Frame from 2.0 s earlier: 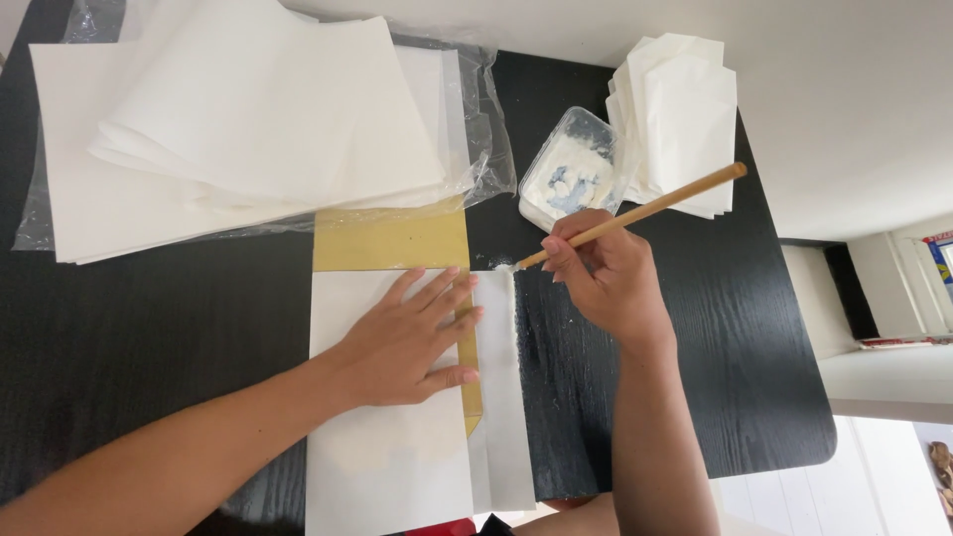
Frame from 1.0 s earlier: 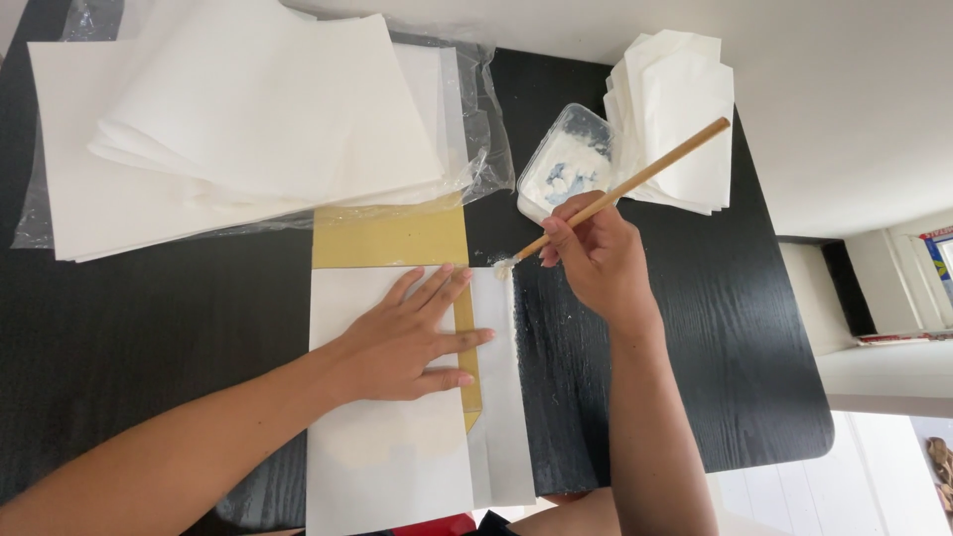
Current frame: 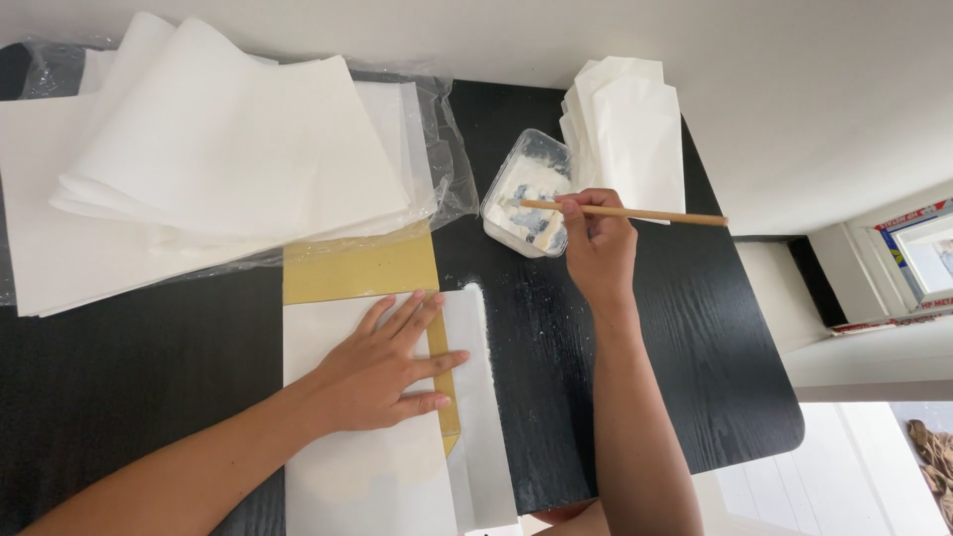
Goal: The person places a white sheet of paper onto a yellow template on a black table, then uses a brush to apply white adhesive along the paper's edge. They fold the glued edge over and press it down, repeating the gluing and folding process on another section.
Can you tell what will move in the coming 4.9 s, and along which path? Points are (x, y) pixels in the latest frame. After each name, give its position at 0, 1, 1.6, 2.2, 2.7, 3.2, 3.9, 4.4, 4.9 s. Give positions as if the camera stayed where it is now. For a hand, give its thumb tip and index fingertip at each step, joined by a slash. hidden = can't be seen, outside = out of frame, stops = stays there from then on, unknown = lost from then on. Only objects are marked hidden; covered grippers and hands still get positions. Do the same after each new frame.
long wooden-handled glue brush: (618, 211) (636, 398) (609, 381) (593, 338) (653, 324) (632, 167) (631, 182) stops
left hand: (448, 402)/(460, 361) (448, 399)/(466, 374) (447, 429)/(462, 376) (446, 435)/(450, 325) (448, 434)/(446, 326) (457, 438)/(459, 325) (455, 447)/(460, 330) stops
right hand: (565, 197)/(567, 203) (581, 376)/(565, 373) (552, 357)/(537, 351) (541, 328)/(531, 329) (593, 331)/(571, 338) (594, 158)/(585, 169) (591, 166)/(588, 174) stops

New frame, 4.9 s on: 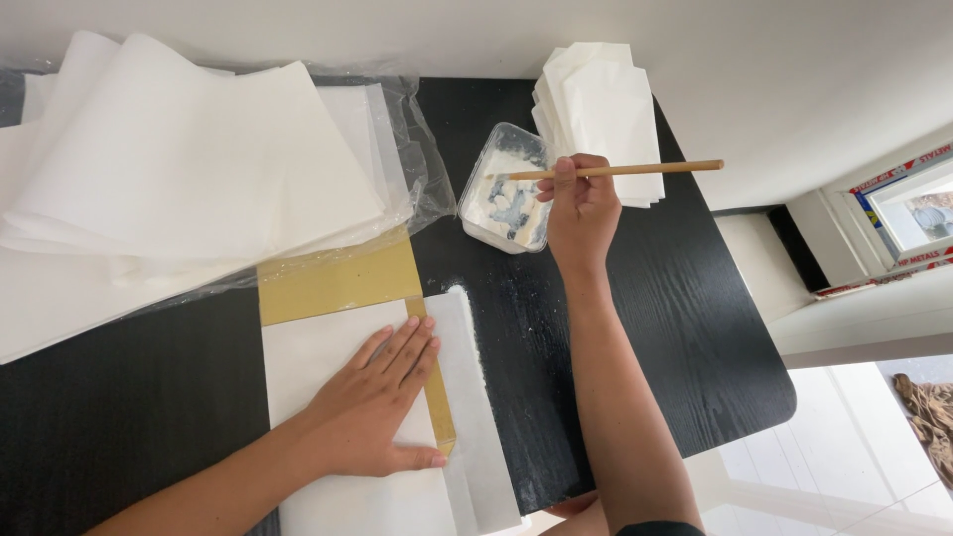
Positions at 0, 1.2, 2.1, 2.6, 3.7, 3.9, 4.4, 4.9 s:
long wooden-handled glue brush: (605, 171) (605, 163) (615, 171) (594, 171) (667, 379) (659, 427) (622, 427) (601, 413)
left hand: (449, 458)/(444, 341) (449, 459)/(443, 342) (449, 461)/(445, 343) (452, 459)/(449, 340) (434, 440)/(460, 413) (431, 422)/(461, 416) (436, 426)/(457, 420) (439, 443)/(452, 430)
right hand: (562, 160)/(560, 166) (560, 159)/(553, 169) (585, 160)/(573, 167) (553, 167)/(544, 174) (594, 366)/(585, 357) (586, 405)/(577, 397) (544, 424)/(534, 415) (537, 390)/(529, 384)

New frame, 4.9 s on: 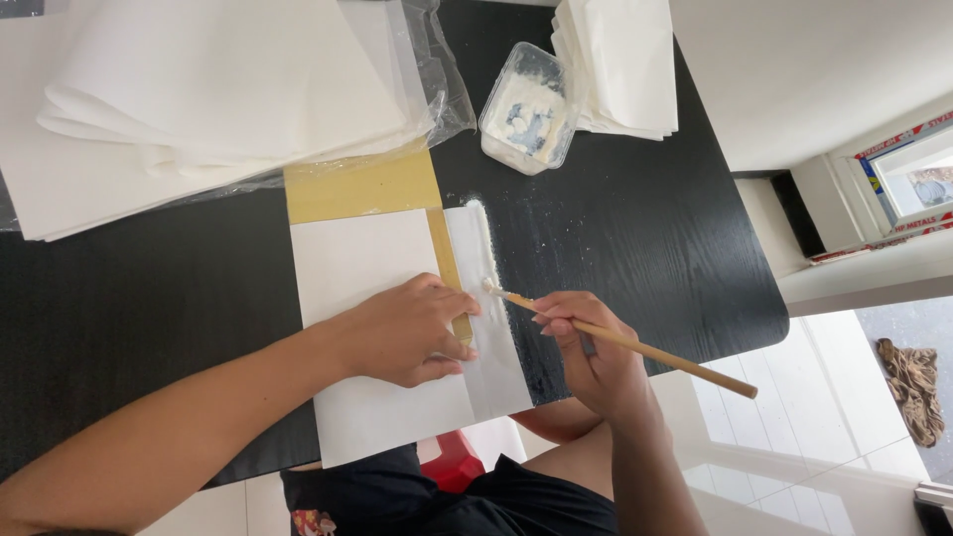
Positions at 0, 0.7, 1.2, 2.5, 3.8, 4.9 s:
long wooden-handled glue brush: (619, 339) (635, 342) (686, 359) (666, 423) (677, 417) (678, 418)
left hand: (459, 371)/(470, 361) (457, 371)/(469, 357) (455, 370)/(472, 358) (452, 377)/(465, 341) (454, 371)/(468, 336) (459, 368)/(471, 329)
right hand: (558, 318)/(549, 314) (568, 319)/(558, 315) (600, 344)/(584, 335) (599, 409)/(580, 362) (600, 424)/(581, 410) (606, 404)/(579, 379)

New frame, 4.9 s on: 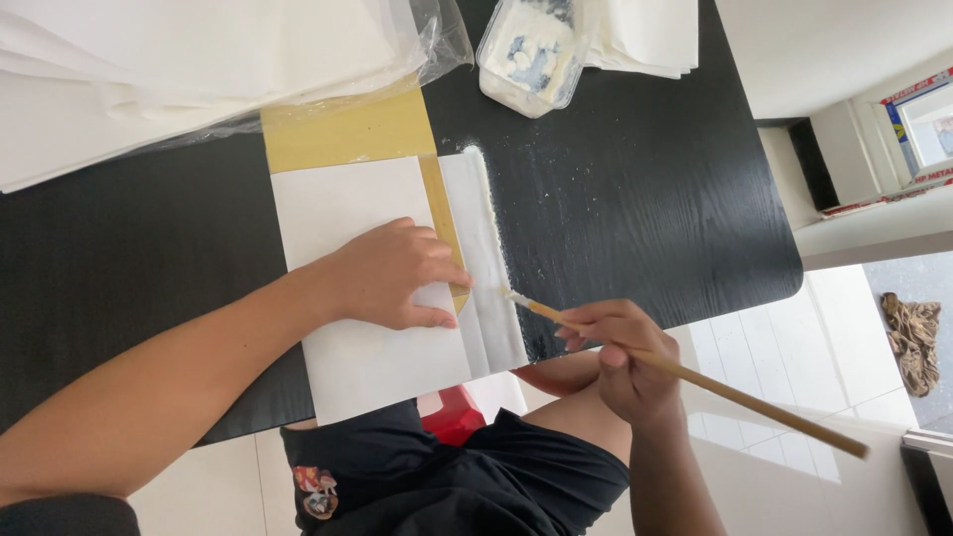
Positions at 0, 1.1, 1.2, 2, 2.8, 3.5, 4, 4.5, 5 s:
long wooden-handled glue brush: (685, 374) (686, 388) (697, 378) (717, 379) (705, 375) (689, 368) (672, 265) (621, 188) (594, 133)
left hand: (454, 323)/(467, 283) (449, 322)/(465, 286) (449, 323)/(465, 285) (452, 320)/(465, 280) (449, 323)/(463, 288) (451, 322)/(467, 286) (448, 319)/(463, 284) (447, 328)/(430, 297) (447, 328)/(413, 302)
right hand: (608, 360)/(580, 334) (603, 374)/(591, 371) (611, 370)/(597, 370) (630, 355)/(600, 332) (624, 400)/(598, 380) (606, 382)/(589, 365) (612, 298)/(588, 307) (565, 212)/(549, 223) (529, 146)/(521, 157)

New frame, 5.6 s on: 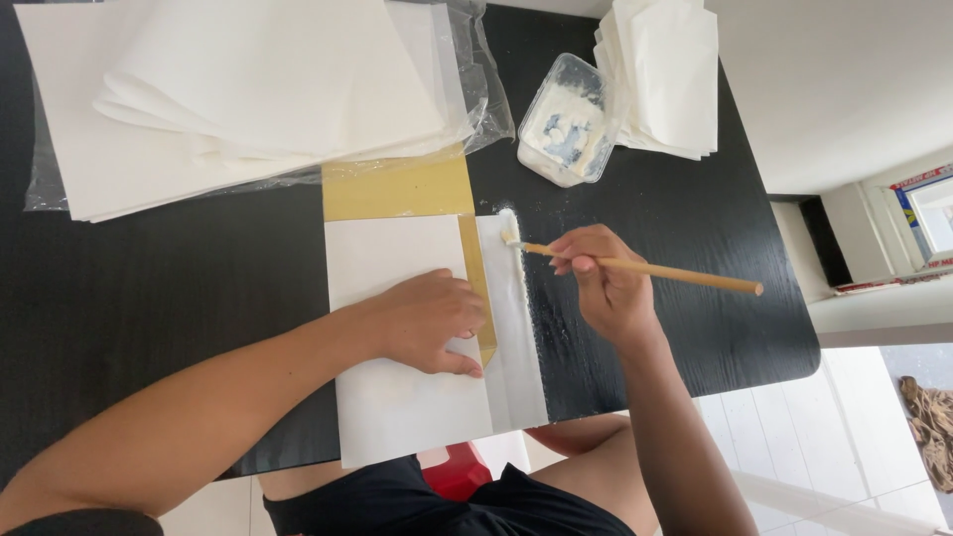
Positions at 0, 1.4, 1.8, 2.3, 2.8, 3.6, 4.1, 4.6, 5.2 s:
long wooden-handled glue brush: (634, 266) (653, 301) (643, 230) (623, 180) (630, 248) (639, 326) (671, 339) (690, 406) (710, 441)
right hand: (578, 261)/(564, 258) (620, 323)/(601, 342) (600, 246)/(582, 266) (571, 188)/(559, 201) (573, 246)/(559, 246) (595, 349)/(579, 366) (609, 328)/(590, 320) (623, 402)/(599, 396) (651, 427)/(608, 399)

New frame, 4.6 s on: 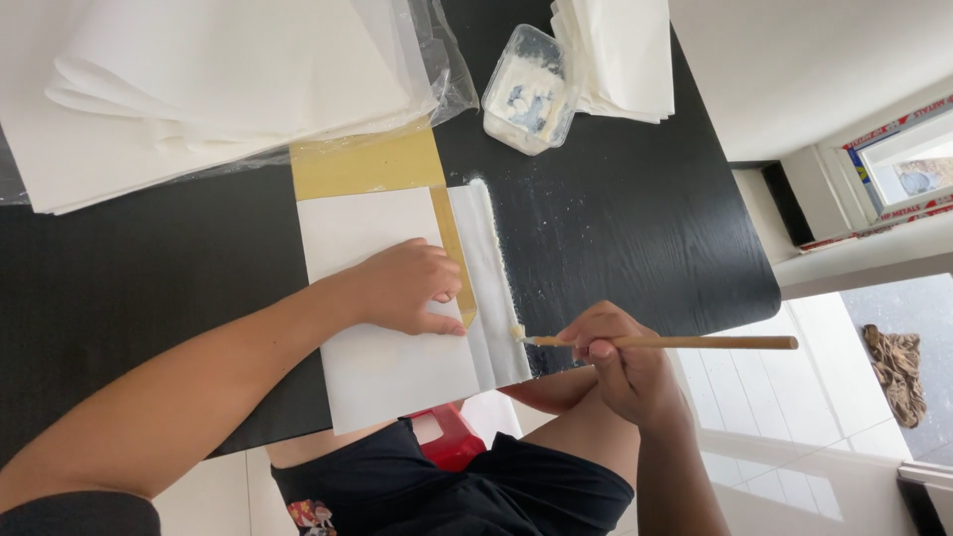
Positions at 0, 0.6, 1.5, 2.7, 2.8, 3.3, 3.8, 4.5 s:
long wooden-handled glue brush: (657, 342) (676, 370) (635, 302) (579, 177) (589, 190) (619, 267) (607, 276) (585, 116)
right hand: (597, 345)/(576, 346) (622, 364)/(584, 347) (602, 324)/(576, 335) (536, 176)/(523, 178) (546, 185)/(531, 187) (571, 270)/(552, 275) (578, 295)/(563, 316) (563, 108)/(561, 101)

